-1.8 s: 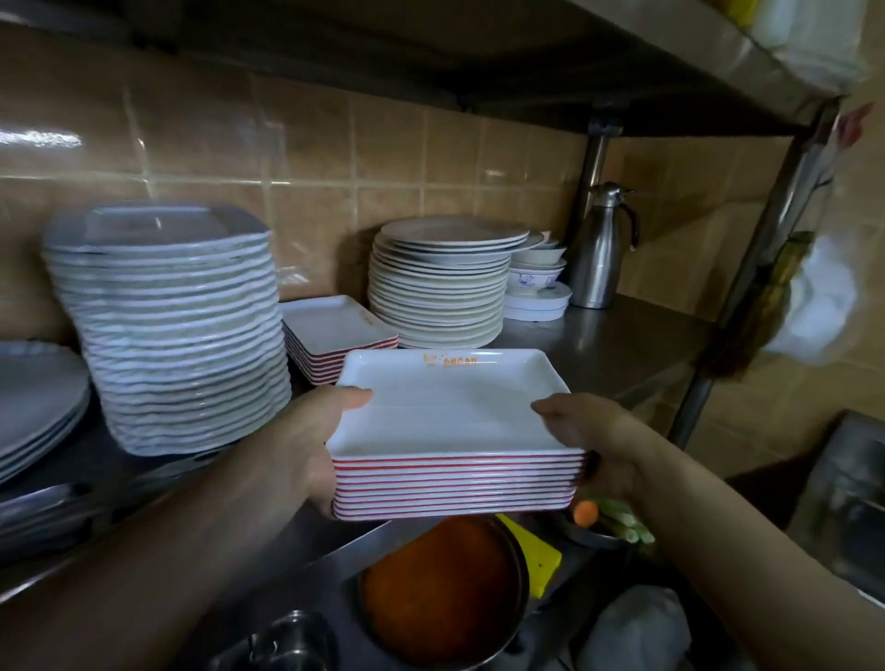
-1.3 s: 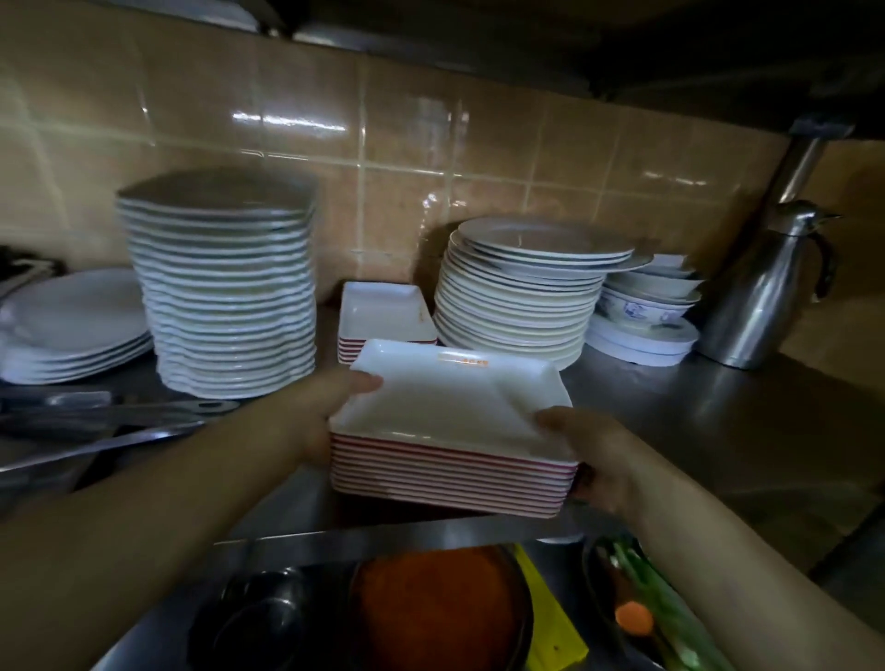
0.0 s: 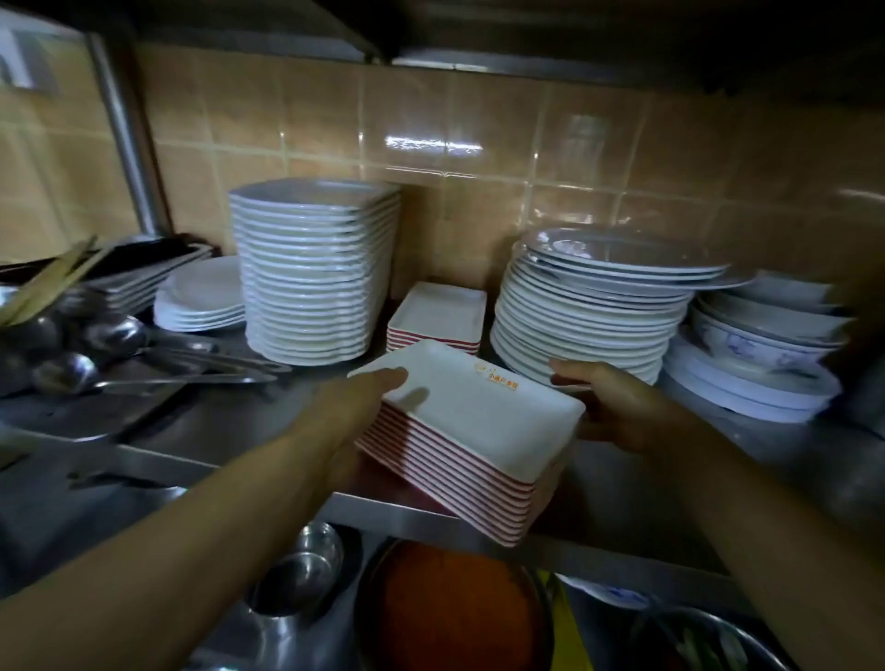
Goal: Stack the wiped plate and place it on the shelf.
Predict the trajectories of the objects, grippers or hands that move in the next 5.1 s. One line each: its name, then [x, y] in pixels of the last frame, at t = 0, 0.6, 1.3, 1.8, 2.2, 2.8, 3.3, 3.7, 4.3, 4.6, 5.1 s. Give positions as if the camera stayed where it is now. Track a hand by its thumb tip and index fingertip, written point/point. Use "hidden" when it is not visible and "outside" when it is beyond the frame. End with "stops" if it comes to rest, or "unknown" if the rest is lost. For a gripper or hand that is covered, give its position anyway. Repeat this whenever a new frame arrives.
stack of red-rimmed rectangular plates: [467, 432] [474, 430] [434, 436] [415, 434] [411, 409] [446, 276] [447, 283] [449, 287] [445, 285] [444, 285] [417, 297]
left hand: [416, 373]/[408, 365] [472, 434]/[416, 442] [394, 414]/[396, 416] [379, 431]/[383, 428] [364, 403]/[379, 374] [413, 274]/[418, 276] [418, 280]/[423, 279] [423, 279]/[430, 278] [411, 271]/[418, 278] [410, 272]/[418, 279] [417, 336]/[412, 334]
right hand: [543, 364]/[543, 382] [513, 392]/[501, 404] [475, 437]/[458, 435] [454, 438]/[448, 439] [459, 409]/[444, 402] [485, 273]/[471, 271] [479, 280]/[470, 282] [482, 283]/[471, 289] [476, 281]/[469, 291] [476, 278]/[475, 288] [450, 320]/[469, 316]

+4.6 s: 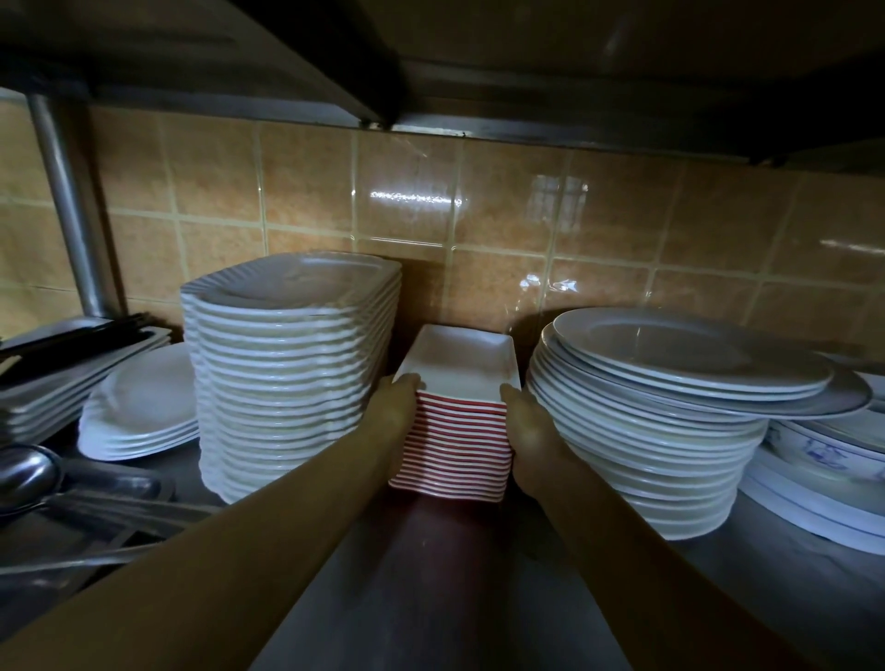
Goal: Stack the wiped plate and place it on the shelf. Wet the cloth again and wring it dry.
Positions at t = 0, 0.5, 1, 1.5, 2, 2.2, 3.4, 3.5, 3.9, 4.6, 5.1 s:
stack of red-rimmed rectangular plates: [459, 390] [430, 418] [430, 418] [430, 418] hidden hidden hidden hidden hidden hidden hidden
left hand: [415, 376]/[424, 380] [434, 480]/[424, 466] [299, 591]/[280, 600] outside unknown
right hand: [500, 382]/[495, 389] [481, 460]/[502, 446] [381, 543]/[413, 506] outside unknown

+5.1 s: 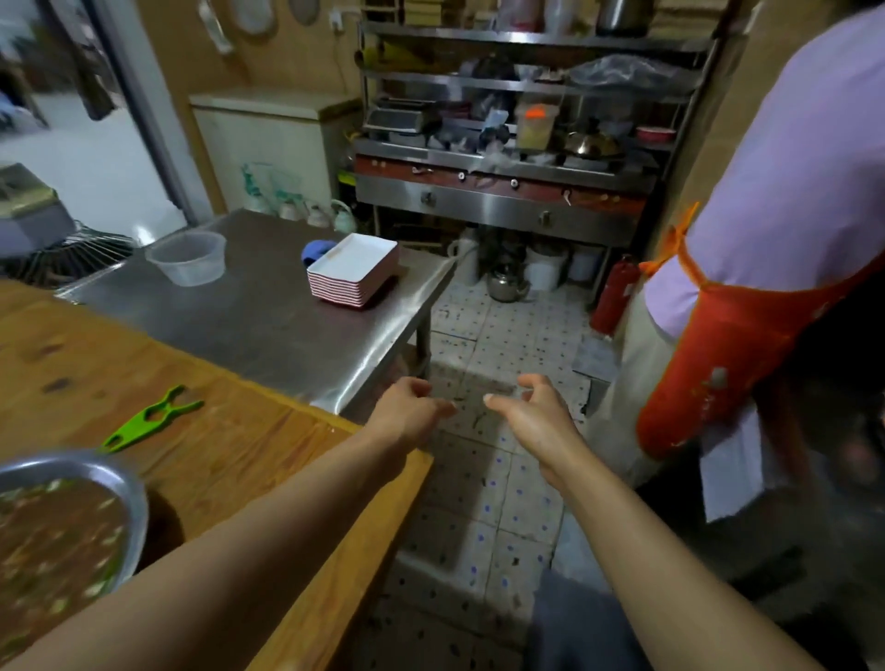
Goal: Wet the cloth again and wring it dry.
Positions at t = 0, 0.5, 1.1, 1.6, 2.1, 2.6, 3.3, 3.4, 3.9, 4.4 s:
blue cloth: [317, 252] [317, 252] [317, 252] [317, 252] [317, 252] [317, 252] [328, 254] [324, 252] [275, 188] [233, 188]
left hand: [450, 400]/[440, 385] [457, 287]/[450, 279] [434, 222]/[421, 227] [416, 186]/[402, 190] [372, 179]/[357, 185] [326, 202]/[312, 212] [327, 222]/[324, 233] [325, 222]/[322, 232] [285, 197]/[265, 201] [229, 196]/[225, 193]
right hand: [487, 388]/[517, 369] [483, 277]/[498, 271] [449, 219]/[458, 217] [423, 182]/[422, 182] [375, 178]/[368, 178] [326, 204]/[310, 205] [326, 250]/[312, 257] [315, 248]/[313, 252] [263, 184]/[266, 174] [235, 181]/[207, 170]

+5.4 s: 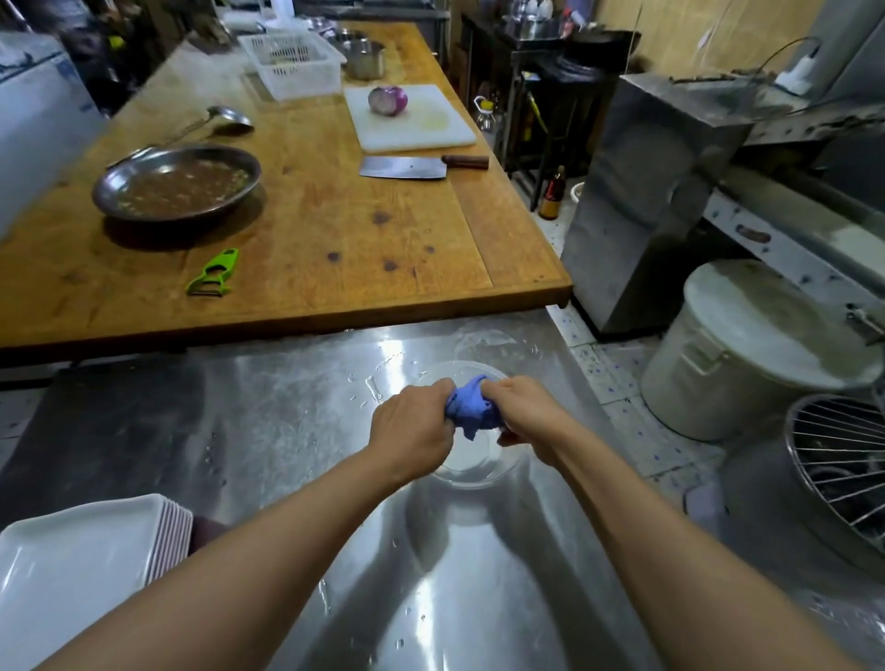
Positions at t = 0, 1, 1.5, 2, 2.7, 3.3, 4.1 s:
blue cloth: [472, 407] [468, 409] [471, 393] [471, 395] [472, 409] [472, 392] [476, 387]
left hand: [445, 412]/[446, 411] [429, 411]/[436, 403] [453, 396]/[449, 402] [478, 418]/[479, 423] [456, 409]/[452, 398] [457, 396]/[454, 386] [466, 396]/[471, 372]
right hand: [483, 394]/[476, 407] [482, 405]/[488, 419] [485, 407]/[475, 358] [470, 380]/[480, 394] [475, 401]/[478, 407] [478, 382]/[476, 392] [511, 380]/[504, 352]

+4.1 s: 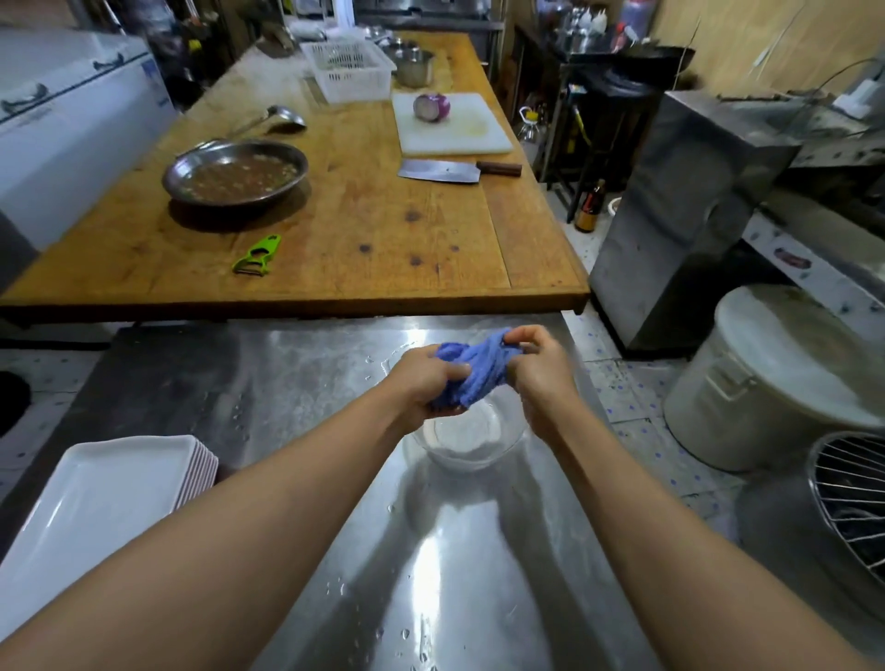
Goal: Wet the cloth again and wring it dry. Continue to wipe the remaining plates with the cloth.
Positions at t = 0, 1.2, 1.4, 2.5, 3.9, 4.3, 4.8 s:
blue cloth: [474, 369] [290, 388] [187, 405] [48, 563] [59, 586] [108, 466] [165, 475]
left hand: [465, 378]/[472, 357] [239, 326]/[255, 350] [120, 347]/[158, 335] outside outside [15, 618]/[18, 575] outside
right hand: [508, 368]/[503, 340] [300, 400]/[311, 387] [224, 380]/[223, 396] [41, 535]/[44, 533] [7, 669]/[28, 623] [77, 515]/[78, 468] [156, 515]/[161, 494]

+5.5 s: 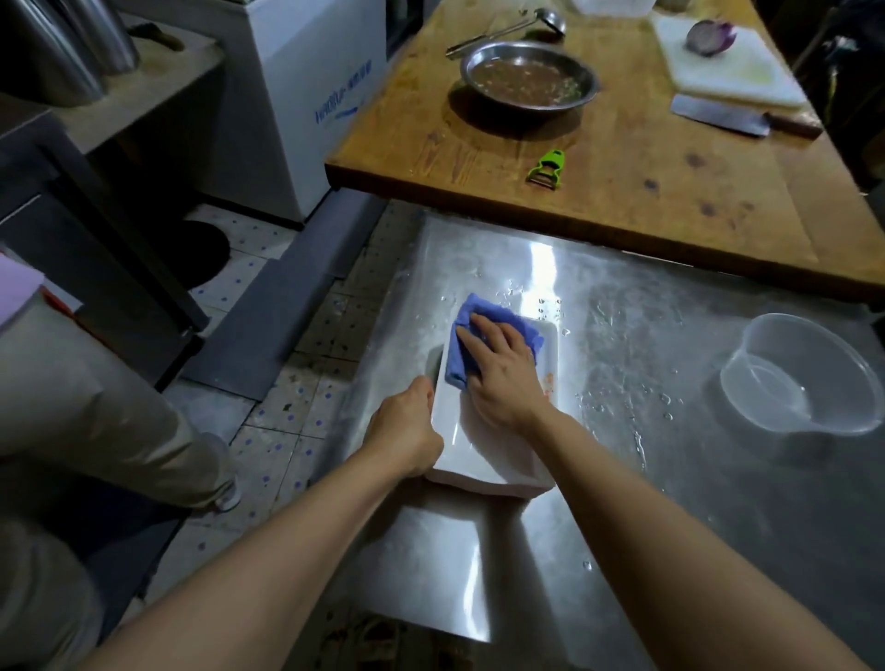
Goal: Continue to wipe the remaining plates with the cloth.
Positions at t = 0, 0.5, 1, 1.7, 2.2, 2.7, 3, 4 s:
blue cloth: [487, 336] [462, 442] [530, 448] [558, 367] [636, 256] [654, 301] [681, 300] [653, 375]
white rectangular plate: [494, 404] [494, 404] [494, 404] [507, 400] [570, 409] [570, 400] [589, 388] [607, 278]
left hand: [429, 430]/[428, 410] [438, 416]/[430, 411] [430, 412]/[424, 410] [432, 415]/[449, 388] [473, 355]/[496, 340] [487, 305]/[501, 298] [487, 295]/[497, 301] [502, 317]/[505, 305]
right hand: [462, 361]/[458, 325] [462, 463]/[444, 442] [539, 480]/[527, 482] [564, 379]/[548, 380] [664, 243]/[637, 218] [656, 274]/[640, 251] [688, 278]/[686, 273] [661, 377]/[671, 360]

